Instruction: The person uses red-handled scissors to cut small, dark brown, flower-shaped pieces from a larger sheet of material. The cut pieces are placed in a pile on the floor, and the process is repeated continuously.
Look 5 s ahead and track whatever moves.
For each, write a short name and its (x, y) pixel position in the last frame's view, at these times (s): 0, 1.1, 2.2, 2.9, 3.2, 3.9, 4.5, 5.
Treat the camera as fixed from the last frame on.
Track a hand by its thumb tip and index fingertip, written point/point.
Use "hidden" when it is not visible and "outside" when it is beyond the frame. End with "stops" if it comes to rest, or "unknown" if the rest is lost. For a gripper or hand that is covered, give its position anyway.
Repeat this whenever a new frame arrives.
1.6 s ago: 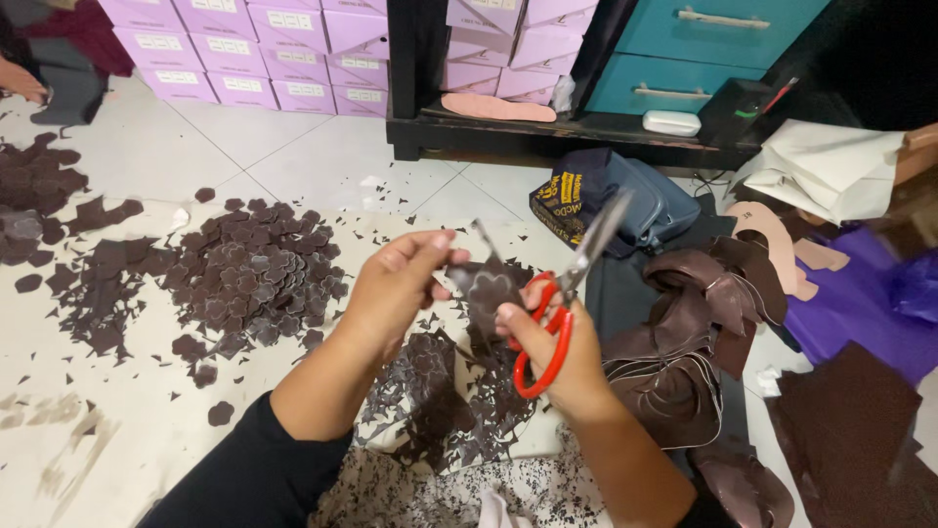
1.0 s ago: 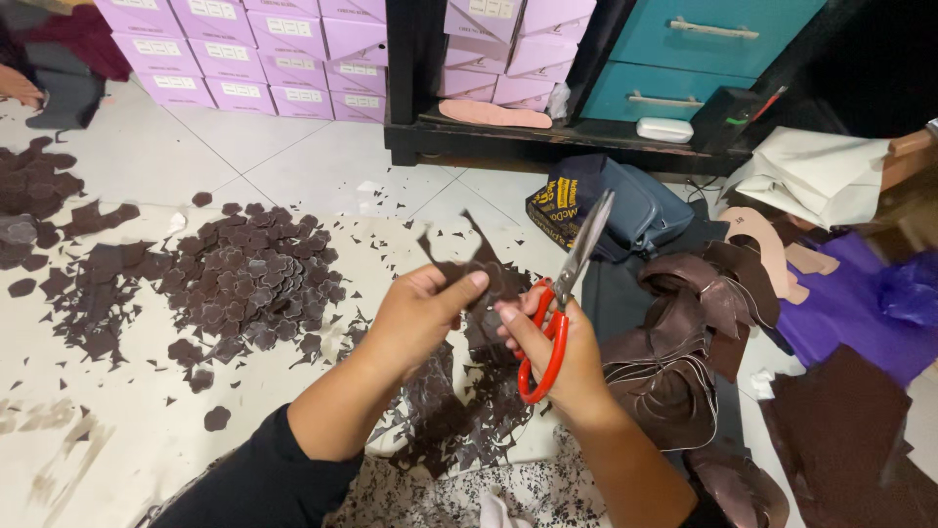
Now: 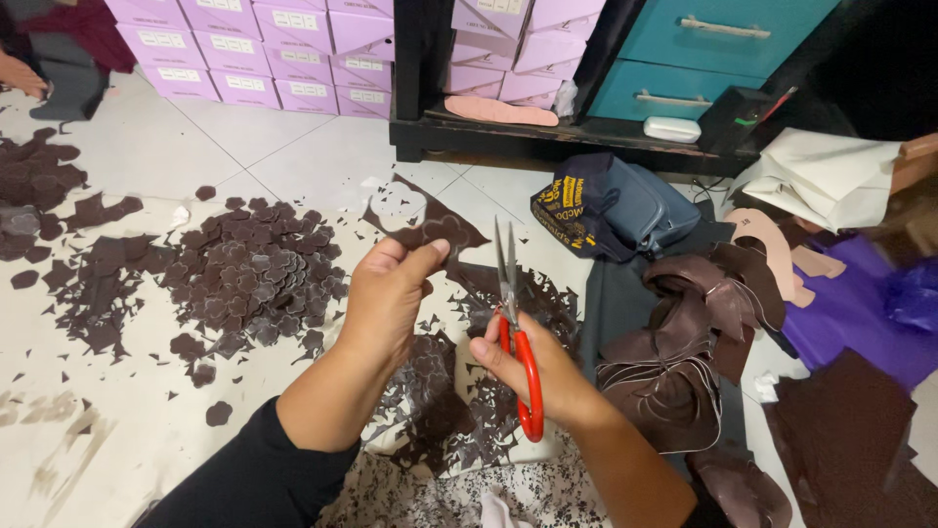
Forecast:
red-handled scissors: (511, 314) (541, 311) (532, 389) (537, 389) (546, 395) (555, 402) (613, 327) (620, 312)
dark brown material piece with flower outline: (443, 235) (456, 238) (492, 327) (495, 331) (498, 334) (502, 335) (562, 257) (582, 239)
left hand: (440, 245)/(440, 244) (463, 254)/(446, 254) (494, 336)/(475, 341) (497, 344)/(470, 345) (503, 348)/(477, 348) (513, 340)/(493, 338) (573, 265)/(551, 267) (583, 250)/(583, 263)
right hand: (475, 345)/(490, 347) (518, 323)/(515, 335) (511, 405)/(502, 413) (523, 394)/(516, 429) (530, 401)/(529, 438) (540, 413)/(540, 444) (603, 329)/(607, 365) (611, 315)/(599, 342)

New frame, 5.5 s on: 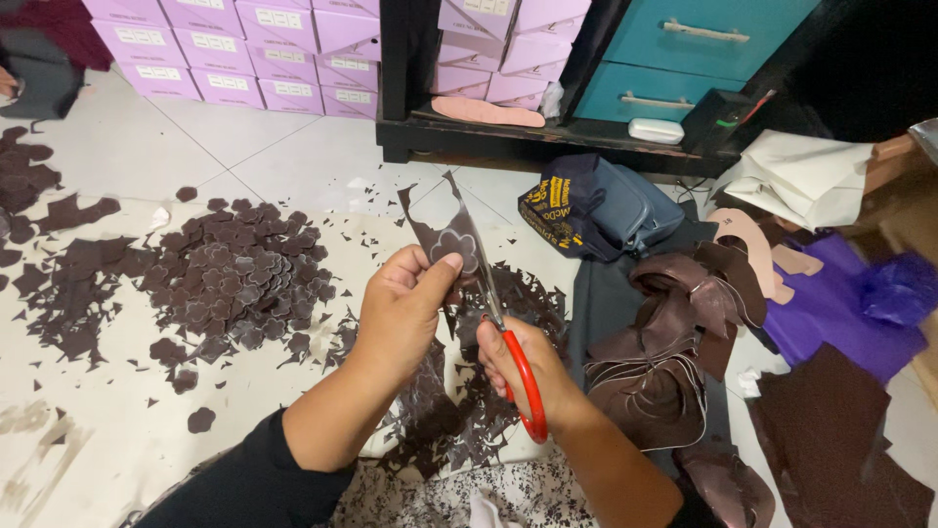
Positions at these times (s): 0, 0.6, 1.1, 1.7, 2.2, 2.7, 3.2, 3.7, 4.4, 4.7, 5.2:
red-handled scissors: (498, 321) (496, 318) (494, 312) (501, 300) (498, 305) (480, 292) (470, 301) (464, 303) (471, 309) (479, 307) (459, 319)
dark brown material piece with flower outline: (454, 249) (444, 247) (452, 244) (456, 241) (461, 252) (440, 239) (429, 248) (415, 249) (427, 253) (440, 242) (415, 244)
left hand: (453, 260)/(456, 272) (443, 256)/(445, 265) (458, 253)/(466, 250) (465, 250)/(468, 245) (463, 258)/(468, 258) (449, 242)/(452, 241) (435, 250)/(441, 255) (421, 253)/(427, 247) (426, 281)/(409, 291) (433, 267)/(473, 310) (415, 258)/(413, 259)
right hand: (485, 324)/(490, 356) (484, 322)/(496, 357) (482, 319)/(481, 343) (487, 309)/(480, 322) (487, 311)/(463, 299) (466, 295)/(450, 288) (453, 303)/(445, 320) (449, 304)/(438, 321) (453, 313)/(474, 347) (464, 308)/(459, 342) (446, 319)/(442, 354)

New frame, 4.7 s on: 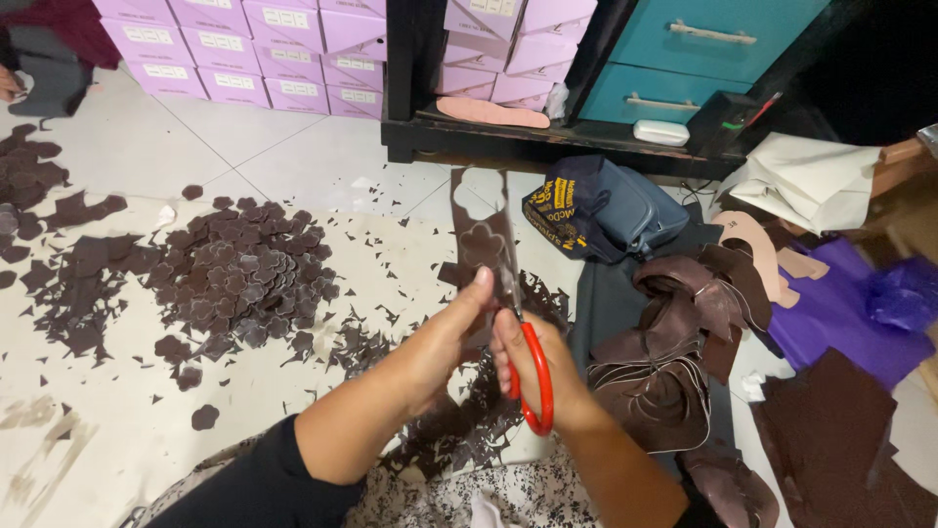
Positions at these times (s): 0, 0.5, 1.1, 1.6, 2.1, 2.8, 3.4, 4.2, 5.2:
red-handled scissors: (519, 312) (498, 325) (477, 326) (479, 336) (488, 336) (491, 343) (493, 346) (508, 333) (502, 324)
dark brown material piece with flower outline: (481, 246) (457, 249) (432, 256) (446, 273) (452, 270) (441, 268) (433, 263) (455, 261) (455, 263)
left hand: (477, 272)/(514, 316) (458, 262)/(454, 263) (435, 271)/(430, 270) (449, 286)/(443, 292) (455, 285)/(449, 286) (443, 277)/(436, 274) (435, 273)/(439, 276) (464, 276)/(470, 271) (459, 269)/(443, 274)
right hand: (504, 314)/(497, 348) (486, 325)/(479, 360) (464, 326)/(464, 362) (461, 342)/(457, 364) (475, 338)/(472, 373) (474, 347)/(482, 379) (478, 353)/(487, 384) (495, 338)/(498, 367) (485, 327)/(483, 354)

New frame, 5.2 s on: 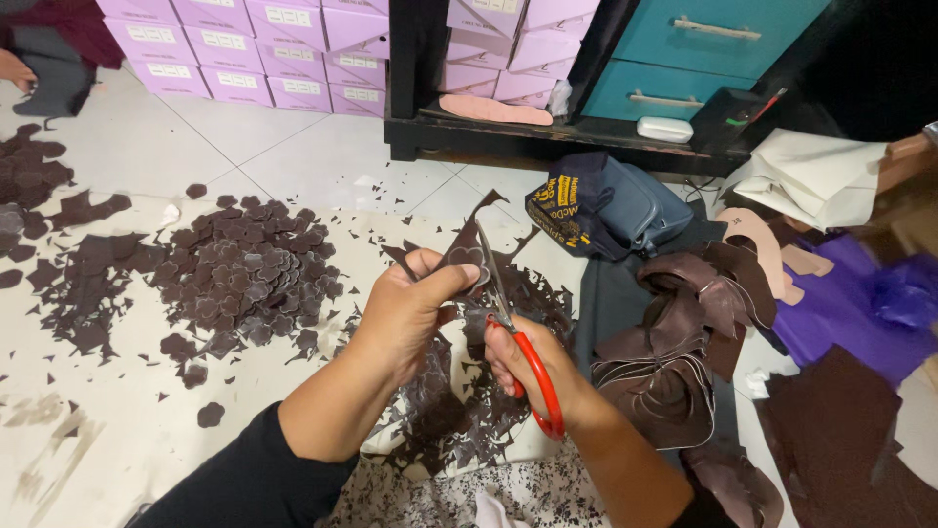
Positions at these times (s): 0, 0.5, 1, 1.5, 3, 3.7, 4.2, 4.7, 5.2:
dark brown material piece with flower outline: (465, 264) (466, 263) (458, 259) (456, 253) (454, 248) (469, 241) (466, 241) (464, 239) (479, 250)
left hand: (469, 270)/(453, 276) (468, 266)/(455, 275) (458, 261)/(446, 263) (462, 258)/(448, 264) (461, 249)/(448, 251) (473, 248)/(480, 258) (471, 247)/(478, 259) (470, 244)/(474, 252) (486, 255)/(485, 258)

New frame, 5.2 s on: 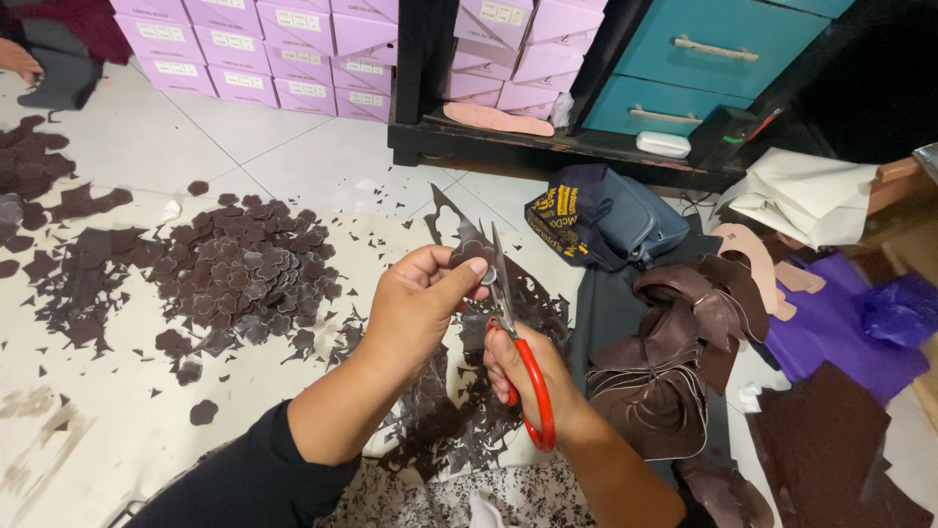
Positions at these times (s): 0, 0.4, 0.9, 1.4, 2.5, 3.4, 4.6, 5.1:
red-handled scissors: (510, 329) (513, 326) (510, 320) (506, 320) (517, 323) (540, 318) (550, 318) (554, 316)
dark brown material piece with flower outline: (472, 261) (478, 260) (479, 259) (466, 256) (477, 259) (504, 240) (509, 243) (512, 247)
left hand: (479, 266)/(478, 268) (483, 265)/(480, 270) (482, 264)/(478, 268) (468, 256)/(466, 259) (479, 260)/(480, 265) (506, 254)/(507, 254) (513, 253)/(510, 262) (517, 256)/(509, 263)
right hand: (497, 334)/(490, 357) (499, 329)/(496, 358) (496, 321)/(495, 352) (493, 321)/(491, 353) (507, 328)/(509, 359) (528, 319)/(520, 348) (539, 323)/(539, 352) (546, 320)/(544, 348)

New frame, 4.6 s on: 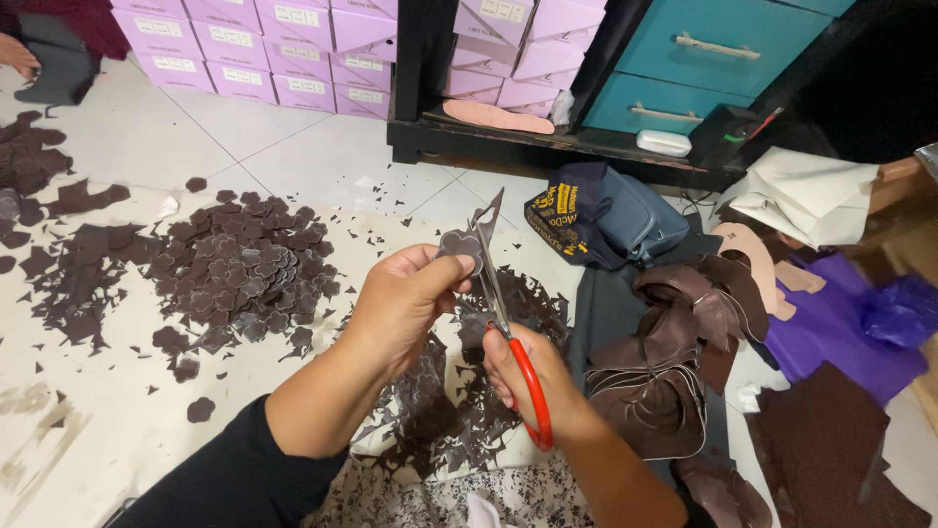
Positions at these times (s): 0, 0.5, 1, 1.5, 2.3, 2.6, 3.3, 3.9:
red-handled scissors: (506, 329) (509, 327) (507, 330) (514, 323) (520, 319) stops
dark brown material piece with flower outline: (460, 251) (464, 255) (461, 254) (472, 257) (481, 266) (488, 266) (476, 263) (473, 251)
left hand: (465, 261)/(461, 270) (469, 264)/(462, 271) (462, 260)/(461, 268) (472, 259)/(471, 255) (482, 265)/(467, 265) (488, 264)/(472, 265) (478, 253)/(473, 252) (481, 254)/(480, 254)
right hand: (493, 334)/(495, 364) (499, 332)/(500, 360) (497, 335)/(498, 363) (503, 327)/(498, 354) (508, 326)/(505, 354) (511, 320)/(508, 353) stops

